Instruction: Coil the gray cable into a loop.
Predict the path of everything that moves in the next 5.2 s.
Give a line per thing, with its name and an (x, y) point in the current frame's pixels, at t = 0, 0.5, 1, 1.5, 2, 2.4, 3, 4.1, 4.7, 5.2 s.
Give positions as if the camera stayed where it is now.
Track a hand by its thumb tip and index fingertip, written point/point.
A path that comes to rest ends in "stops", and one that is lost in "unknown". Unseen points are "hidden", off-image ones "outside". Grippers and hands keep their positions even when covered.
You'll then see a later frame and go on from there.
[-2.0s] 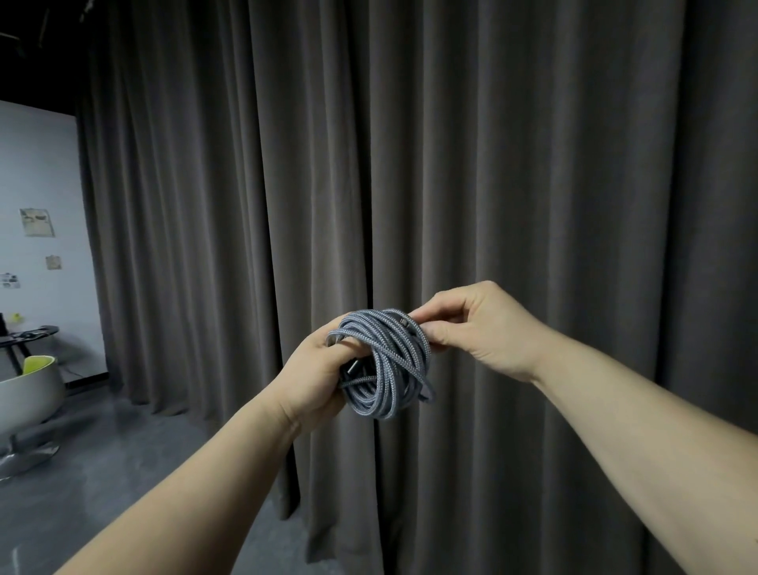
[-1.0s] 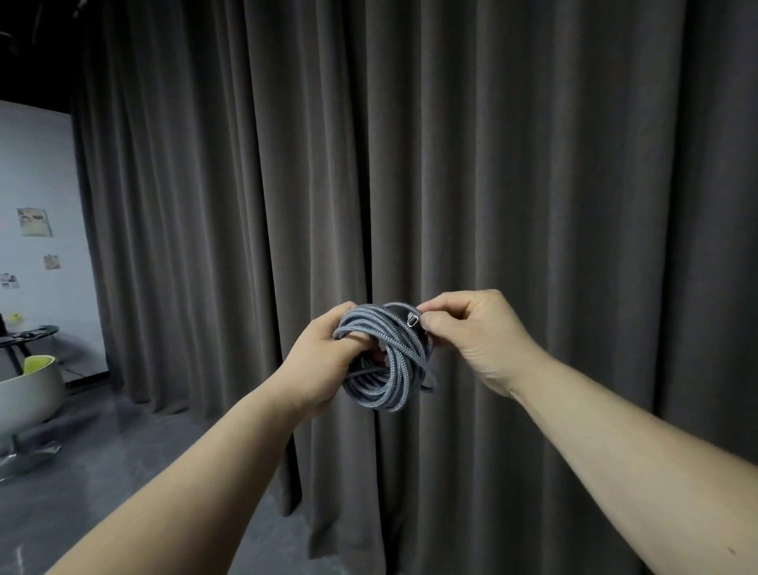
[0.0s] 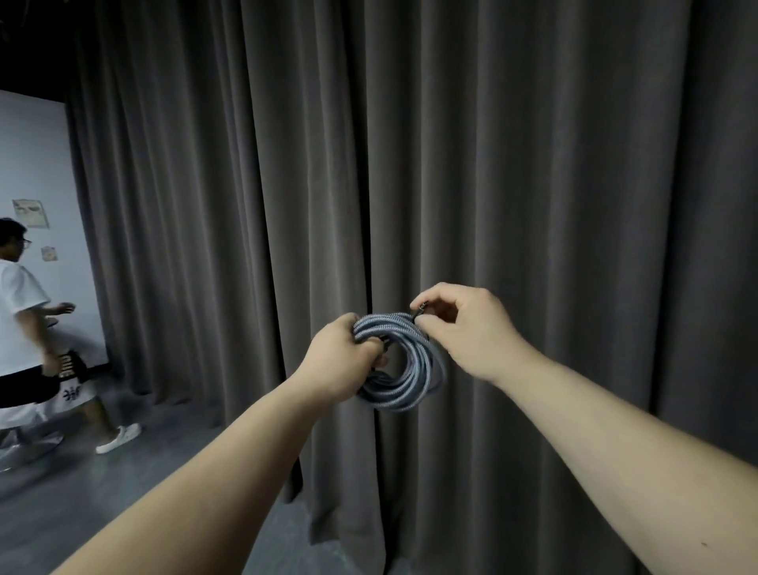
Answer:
gray braided cable: (397, 360) (417, 376) (467, 429) (507, 499) outside outside outside outside outside outside
left hand: (371, 342)/(378, 338) (395, 359)/(403, 357) (461, 422)/(461, 424) (490, 458)/(504, 477) (519, 539)/(537, 556) outside outside outside outside outside
right hand: (416, 317)/(407, 309) (422, 343)/(424, 319) (477, 421)/(473, 409) (517, 485)/(512, 467) (556, 566)/(550, 560) outside outside outside outside outside

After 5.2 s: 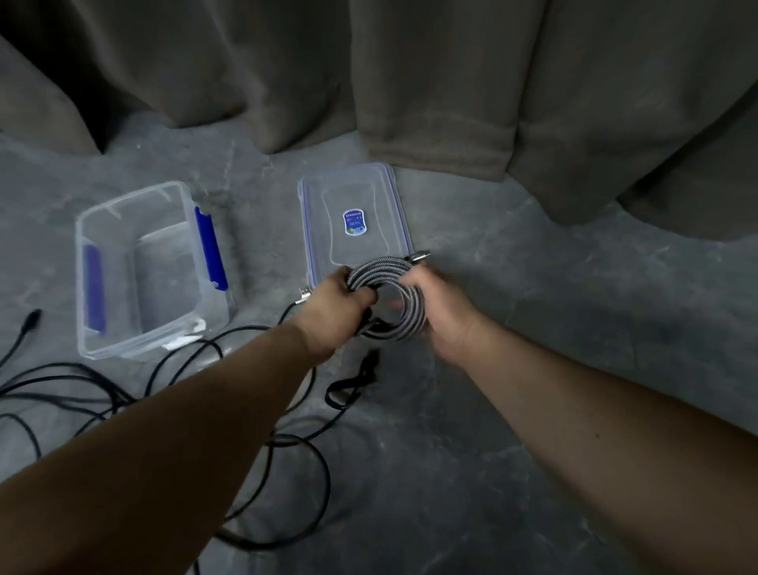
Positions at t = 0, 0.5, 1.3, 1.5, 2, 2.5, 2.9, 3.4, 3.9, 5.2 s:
gray braided cable: (386, 296) (345, 229) (211, 252) (228, 263) (215, 280) (158, 273) (163, 241) (168, 232) (187, 231) (188, 226)
left hand: (369, 298)/(370, 287) (269, 184)/(326, 204) (144, 183)/(176, 218) (152, 188)/(195, 221) (187, 205)/(201, 232) (112, 188)/(148, 215) (97, 167)/(122, 198) (94, 162)/(128, 195) (115, 161)/(132, 188) (135, 153)/(149, 181)
right hand: (389, 277)/(384, 278) (359, 179)/(358, 187) (261, 144)/(225, 194) (286, 125)/(268, 194) (255, 83)/(221, 144) (231, 219)/(215, 208) (219, 230)/(210, 208) (211, 239)/(205, 205) (242, 238)/(234, 209) (208, 220)/(200, 171)

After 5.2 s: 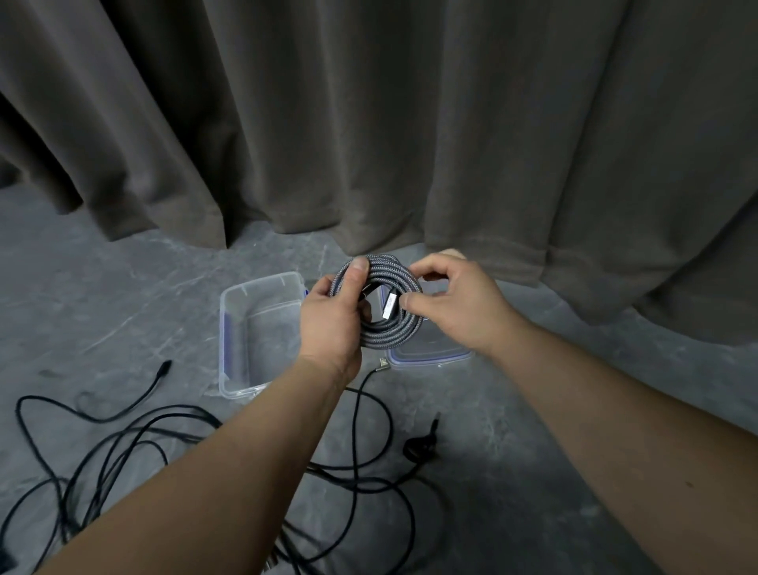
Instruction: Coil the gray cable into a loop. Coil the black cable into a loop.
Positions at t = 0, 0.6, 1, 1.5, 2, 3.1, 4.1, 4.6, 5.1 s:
gray braided cable: (381, 301) (388, 304) (401, 303) (414, 311) (422, 316) (454, 388) (459, 382) (464, 375) (448, 398)
left hand: (361, 262)/(360, 276) (366, 263)/(369, 280) (363, 263)/(395, 283) (370, 271)/(405, 290) (405, 312)/(394, 305) (434, 401)/(422, 384) (442, 388)/(422, 374) (415, 403)/(397, 385) (315, 452)/(305, 428)
right hand: (394, 299)/(400, 273) (405, 304)/(399, 285) (421, 308)/(409, 294) (429, 308)/(420, 300) (435, 310)/(428, 307) (466, 377)/(469, 372) (475, 382)/(481, 368) (433, 389)/(438, 367) (380, 489)/(380, 473)

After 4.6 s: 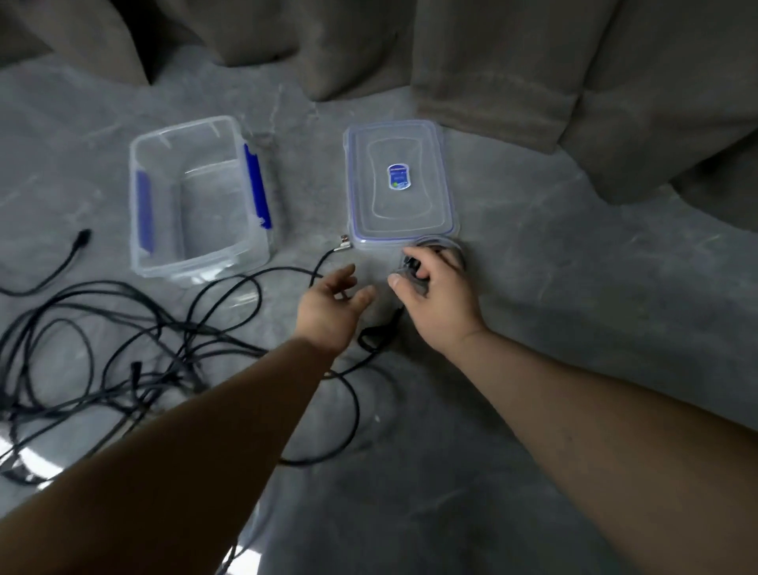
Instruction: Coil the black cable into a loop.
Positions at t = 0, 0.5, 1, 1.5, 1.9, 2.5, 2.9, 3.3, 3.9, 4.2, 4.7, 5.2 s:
thick black cable: (136, 362) (136, 362) (136, 362) (136, 362) (171, 385) (124, 273) (34, 161) (23, 217) (146, 310) (153, 302) (106, 275) (99, 284)
left hand: (372, 289)/(354, 268) (243, 340)/(235, 314) (128, 418)/(125, 392) (87, 442)/(86, 413) (132, 401)/(143, 376) (68, 374)/(37, 393) outside outside outside/(4, 358) outside/(30, 328) outside outside
right hand: (392, 274)/(402, 248) (322, 380)/(325, 363) (280, 363)/(267, 365) (158, 411)/(158, 399) (192, 392)/(177, 367) (122, 299)/(117, 300) (53, 145)/(49, 189) (201, 400)/(187, 382) (81, 303)/(30, 300) (33, 262)/(44, 260) (22, 240)/outside (8, 190)/outside

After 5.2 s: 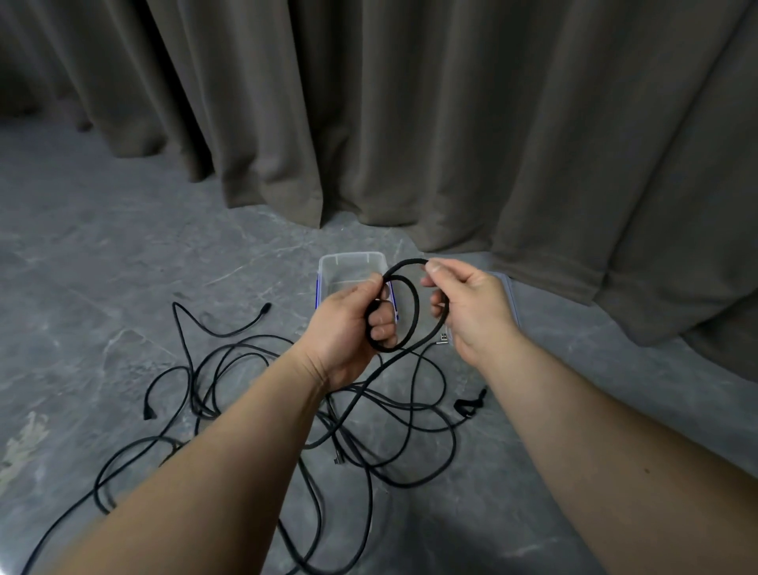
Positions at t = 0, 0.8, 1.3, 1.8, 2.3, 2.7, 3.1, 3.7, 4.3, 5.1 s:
thick black cable: (400, 308) (364, 135) hidden hidden hidden hidden hidden hidden hidden hidden
left hand: (379, 276)/(385, 296) (320, 97)/(326, 84) unknown
right hand: (426, 266)/(422, 264) (447, 270)/(452, 246) unknown

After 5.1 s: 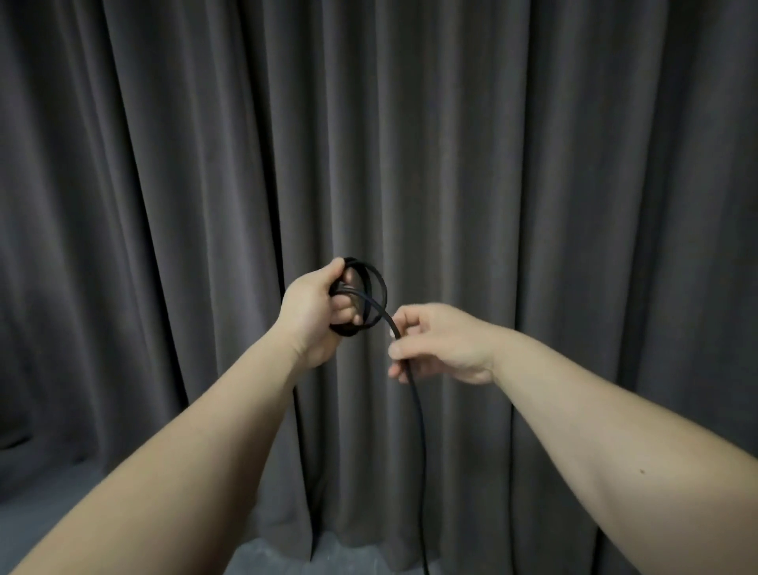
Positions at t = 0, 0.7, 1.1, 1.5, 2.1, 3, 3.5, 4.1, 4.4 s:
thick black cable: (358, 296) (374, 305) (382, 292) (384, 287) (410, 288) (332, 286) (375, 310) (389, 306) (403, 308)
left hand: (342, 261)/(349, 283) (359, 262)/(362, 298) (355, 250)/(355, 282) (361, 249)/(363, 278) (389, 258)/(406, 271) (332, 258)/(331, 277) (366, 268)/(370, 301) (371, 259)/(383, 296) (413, 291)/(420, 299)
right hand: (385, 355)/(395, 341) (411, 271)/(406, 273) (419, 279)/(402, 281) (421, 268)/(401, 259) (431, 250)/(413, 249) (375, 314)/(361, 313) (385, 267)/(391, 265) (407, 268)/(386, 286) (422, 276)/(403, 291)

